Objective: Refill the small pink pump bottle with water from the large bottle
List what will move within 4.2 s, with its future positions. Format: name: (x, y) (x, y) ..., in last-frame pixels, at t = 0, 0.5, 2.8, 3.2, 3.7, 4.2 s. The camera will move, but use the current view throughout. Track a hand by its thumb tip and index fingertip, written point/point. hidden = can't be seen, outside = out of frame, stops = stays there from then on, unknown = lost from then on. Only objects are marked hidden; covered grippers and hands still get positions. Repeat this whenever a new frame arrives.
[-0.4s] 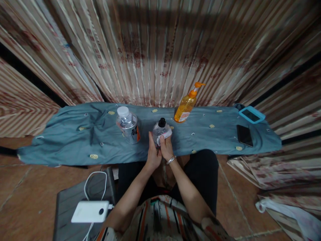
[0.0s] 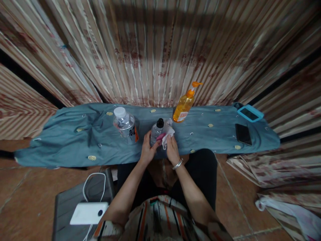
small clear pump bottle with pink label and black top: (159, 133) (156, 133) (153, 127) (172, 126) (188, 124) hidden
white wipe: (168, 137) (165, 138) hidden (156, 133) stops
left hand: (159, 141)/(152, 131) (162, 139)/(153, 131) (161, 133)/(151, 118) (175, 137)/(169, 115) (182, 141)/(174, 123) (174, 147)/(170, 133)
right hand: (161, 135)/(163, 130) (159, 135)/(159, 132) (158, 131)/(159, 128) (164, 147)/(169, 130) (181, 127)/(184, 124) unknown

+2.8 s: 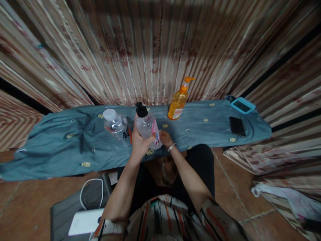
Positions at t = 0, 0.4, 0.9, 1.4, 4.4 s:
small clear pump bottle with pink label and black top: (147, 127) (167, 125) (184, 120) hidden (179, 118)
large clear water bottle with white cap: (118, 129) (118, 129) (118, 129) (118, 129) (151, 135)
white wipe: hidden (150, 134) (150, 134) (150, 134) (158, 123)
left hand: (156, 133)/(145, 118) (171, 135)/(163, 113) (179, 139)/(169, 121) (171, 146)/(166, 131) (153, 145)/(144, 135)
right hand: (154, 130)/(155, 127) (161, 146)/(165, 129) (177, 125)/(180, 121) unknown

